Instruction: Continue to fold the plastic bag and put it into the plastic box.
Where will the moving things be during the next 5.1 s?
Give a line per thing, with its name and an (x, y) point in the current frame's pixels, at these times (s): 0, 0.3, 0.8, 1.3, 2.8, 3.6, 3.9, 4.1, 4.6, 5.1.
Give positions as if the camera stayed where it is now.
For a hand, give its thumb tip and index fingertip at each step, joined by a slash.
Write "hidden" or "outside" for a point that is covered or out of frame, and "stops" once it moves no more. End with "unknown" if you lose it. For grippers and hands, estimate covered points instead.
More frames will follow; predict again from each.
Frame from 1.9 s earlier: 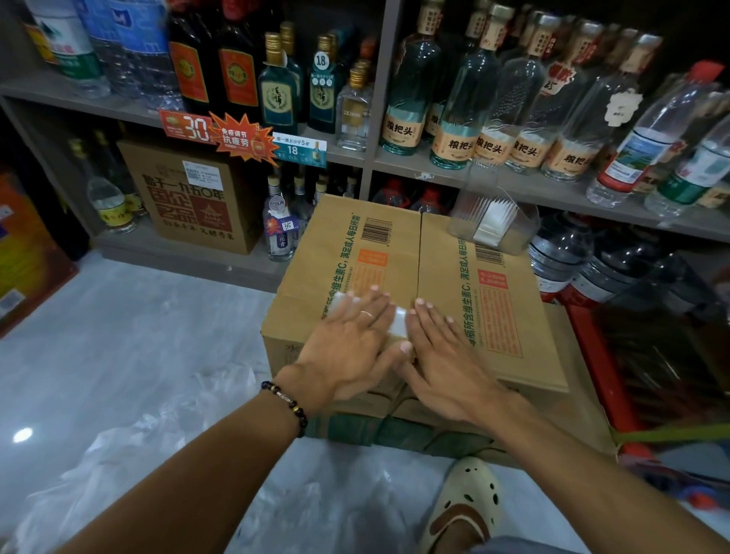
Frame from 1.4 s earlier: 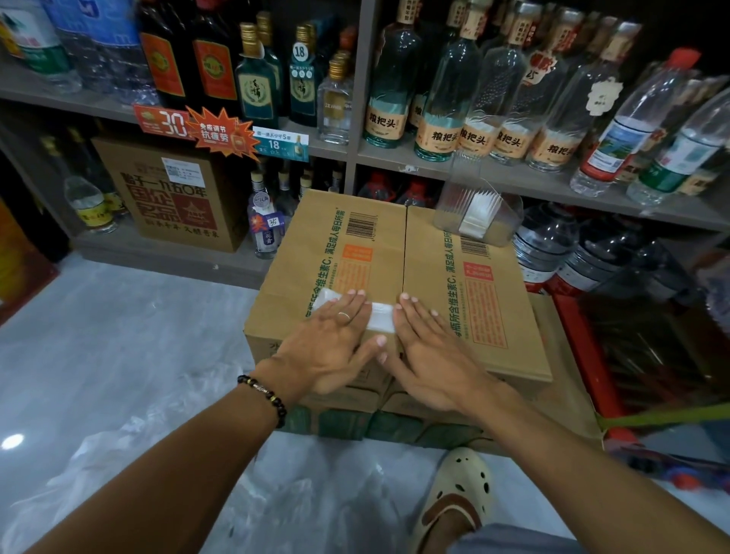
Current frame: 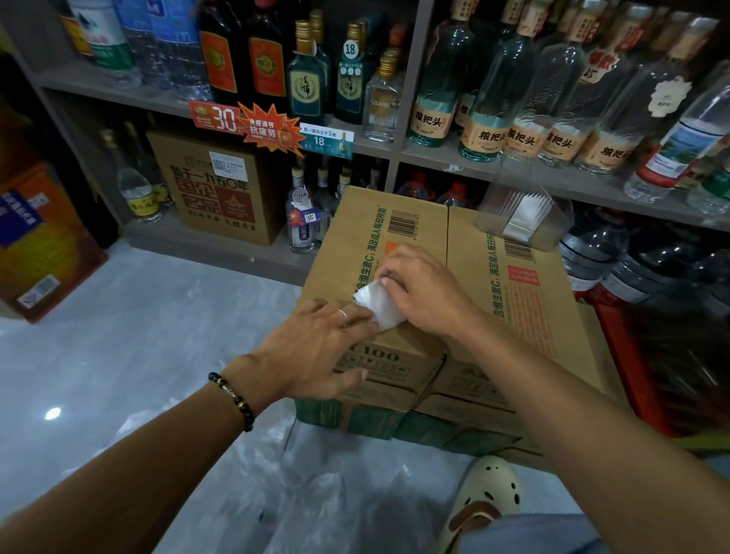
white plastic bag: (379, 304) (371, 309) (369, 311) (363, 310) (425, 288) (605, 211) (593, 201) (586, 177) (602, 142) (594, 155)
clear ribbed plastic box: (526, 210) (526, 210) (526, 210) (526, 210) (526, 210) (536, 207) (545, 200) (558, 180) (571, 147) (581, 155)
left hand: (367, 370)/(376, 324) (350, 337)/(340, 322) (359, 357)/(354, 320) (366, 364)/(360, 316) (400, 290)/(391, 292) (517, 211)/(508, 204) (514, 203)/(511, 193) (526, 187)/(517, 177) (534, 159)/(525, 136) (556, 165)/(548, 138)
right hand: (382, 276)/(376, 281) (383, 291)/(374, 292) (377, 313)/(367, 286) (365, 344)/(367, 288) (438, 286)/(432, 291) (620, 213)/(616, 218) (614, 200)/(608, 207) (618, 173)/(611, 191) (659, 136)/(644, 131) (579, 233)/(573, 216)

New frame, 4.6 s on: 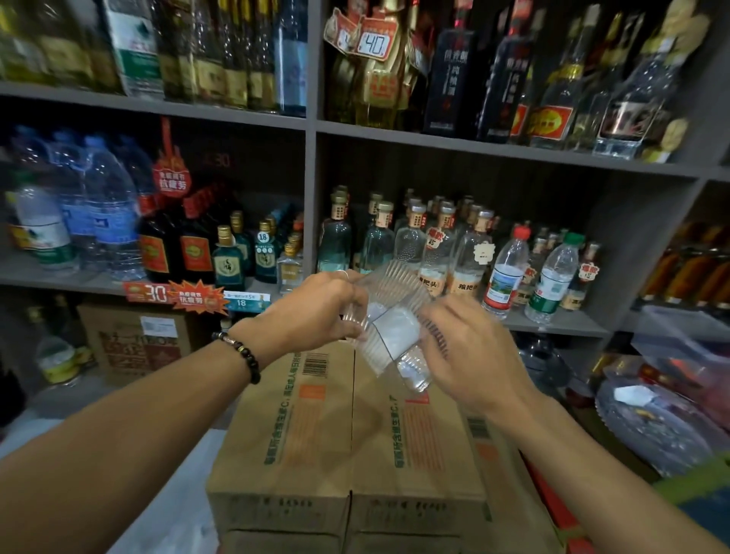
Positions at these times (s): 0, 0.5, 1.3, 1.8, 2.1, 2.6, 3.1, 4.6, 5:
clear ribbed plastic box: (395, 322) (400, 328) (390, 345) (399, 336) stops
left hand: (367, 338)/(357, 326) (374, 346)/(364, 333) (385, 345)/(371, 340) (377, 339)/(367, 322) (326, 404)/(316, 399) outside outside outside outside/(128, 553)
right hand: (423, 327)/(421, 319) (380, 399)/(399, 372) (403, 375)/(407, 362) (400, 384)/(404, 372) (361, 406)/(364, 389) outside/(208, 537) outside (191, 469)/(198, 454) (209, 490)/(206, 490)

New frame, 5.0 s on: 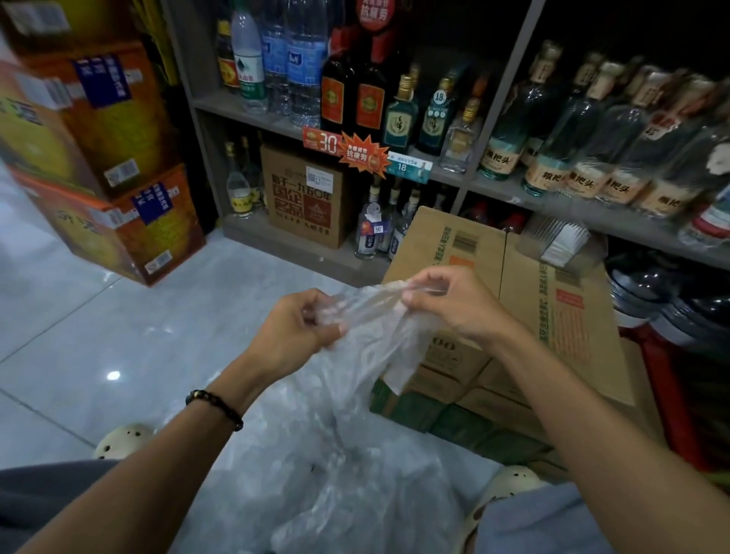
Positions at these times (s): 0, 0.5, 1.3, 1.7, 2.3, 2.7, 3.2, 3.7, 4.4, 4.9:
white plastic bag: (371, 343) (416, 348) (463, 296) (464, 285) (466, 286) (468, 276) (484, 278) (475, 292) stops
left hand: (347, 322)/(340, 316) (412, 295)/(401, 292) (437, 214)/(433, 232) (422, 215)/(420, 232) (419, 228)/(402, 226) (451, 301)/(434, 264) (413, 282)/(420, 266) (459, 334)/(447, 300) (455, 319)/(455, 309) (445, 342)/(433, 294)
right hand: (400, 295)/(401, 293) (426, 274)/(422, 272) (502, 275)/(514, 242) (537, 256)/(532, 256) (538, 257)/(540, 262) (498, 323)/(512, 281) (557, 297)/(545, 304) (488, 301)/(498, 266) (489, 300)/(490, 280) (492, 315)/(486, 323)

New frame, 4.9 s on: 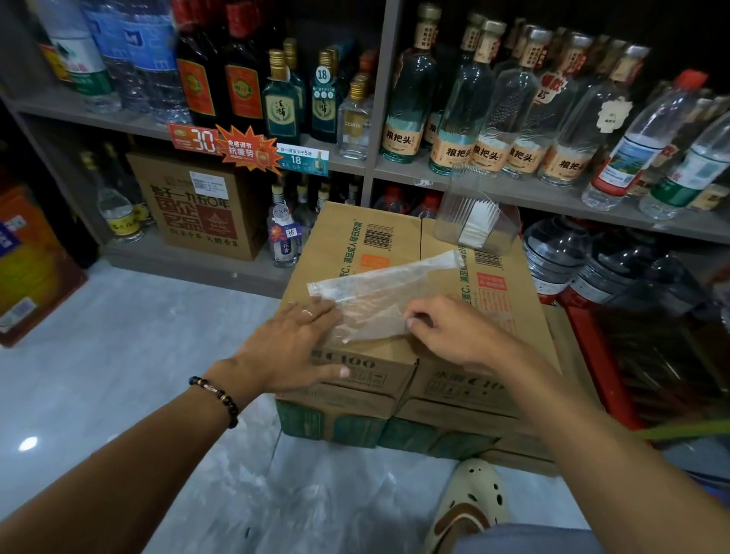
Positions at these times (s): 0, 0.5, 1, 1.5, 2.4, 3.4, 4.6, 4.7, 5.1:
white plastic bag: (381, 297) (365, 296) (362, 297) (401, 282) (391, 296) (375, 295) (397, 291) (398, 290) (385, 296)
left hand: (354, 369)/(343, 306) (325, 383)/(336, 317) (332, 303)/(326, 301) (345, 315)/(345, 281) (346, 318)/(347, 289) (328, 295)/(331, 269) (331, 319)/(328, 299) stops
right hand: (408, 320)/(404, 331) (375, 275)/(375, 282) (376, 279)/(377, 286) (345, 298)/(342, 277) (405, 311)/(397, 308) (409, 283)/(407, 292) (347, 325)/(348, 287) (360, 323)/(362, 284) (416, 304)/(422, 271)

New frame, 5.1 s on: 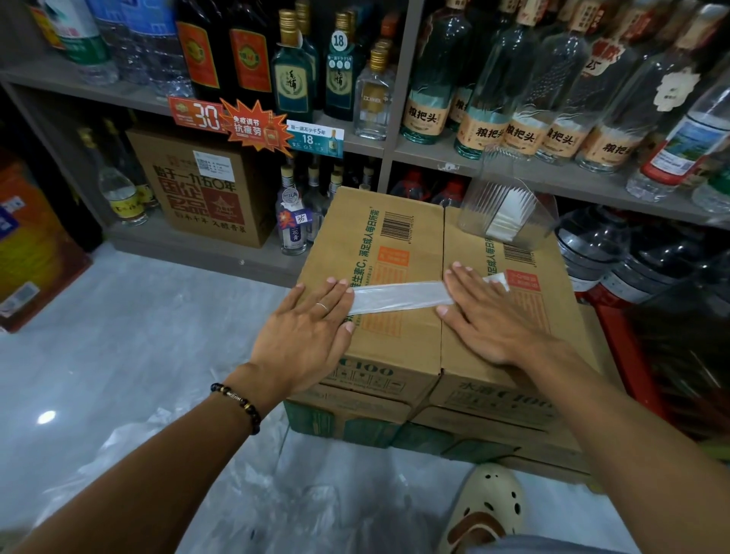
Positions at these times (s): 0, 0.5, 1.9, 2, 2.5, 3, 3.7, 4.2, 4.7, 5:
white plastic bag: (405, 296) (381, 294) (389, 326) (386, 327) (394, 333) (396, 334) (400, 338) (381, 339) (371, 325) (365, 318)
left hand: (347, 321)/(345, 295) (329, 350)/(334, 333) (348, 368)/(343, 298) (350, 366)/(342, 292) (377, 365)/(372, 299) (393, 362)/(370, 303) (398, 365)/(383, 307) (370, 392)/(363, 343) (344, 392)/(354, 349) (330, 380)/(358, 333)
right hand: (440, 305)/(446, 268) (395, 329)/(385, 292) (400, 319)/(403, 335) (398, 320)/(404, 336) (403, 303)/(394, 308) (411, 379)/(425, 317) (412, 384)/(425, 316) (425, 381)/(418, 360) (398, 316)/(389, 316) (372, 291)/(361, 296)

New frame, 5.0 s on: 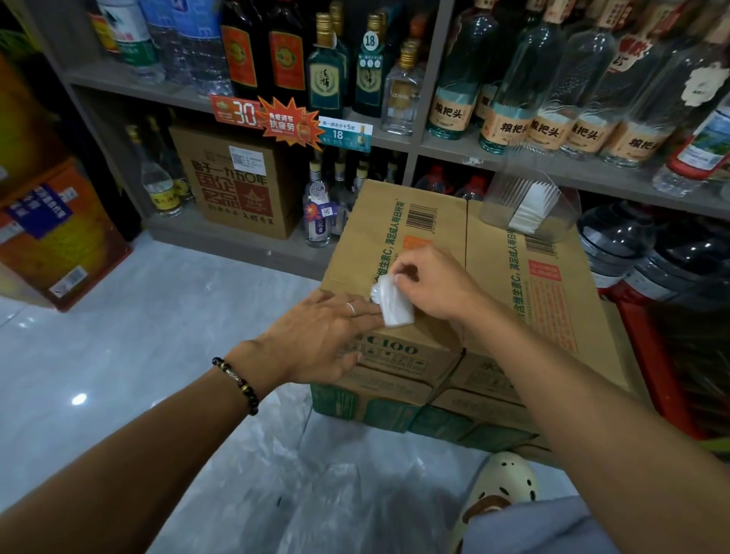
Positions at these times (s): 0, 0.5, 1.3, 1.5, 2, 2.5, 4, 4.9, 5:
clear ribbed plastic box: (528, 199) (528, 199) (528, 199) (528, 199) (528, 199) (528, 199) (564, 186) (628, 126) (635, 123)
white plastic bag: (391, 299) (391, 301) (384, 305) (375, 309) (343, 334) (372, 310) (620, 176) (621, 146) (621, 147)
left hand: (359, 354)/(385, 313) (393, 352)/(390, 302) (375, 349)/(377, 306) (354, 364)/(359, 321) (329, 325)/(325, 351) (352, 309)/(349, 327) (523, 203)/(525, 176) (570, 158)/(597, 92) (581, 153)/(615, 86)
right hand: (399, 274)/(388, 279) (403, 297)/(397, 291) (391, 328)/(390, 285) (389, 328)/(390, 285) (356, 367)/(356, 301) (383, 301)/(376, 299) (636, 176)/(635, 173) (648, 221)/(623, 198) (632, 215)/(615, 187)

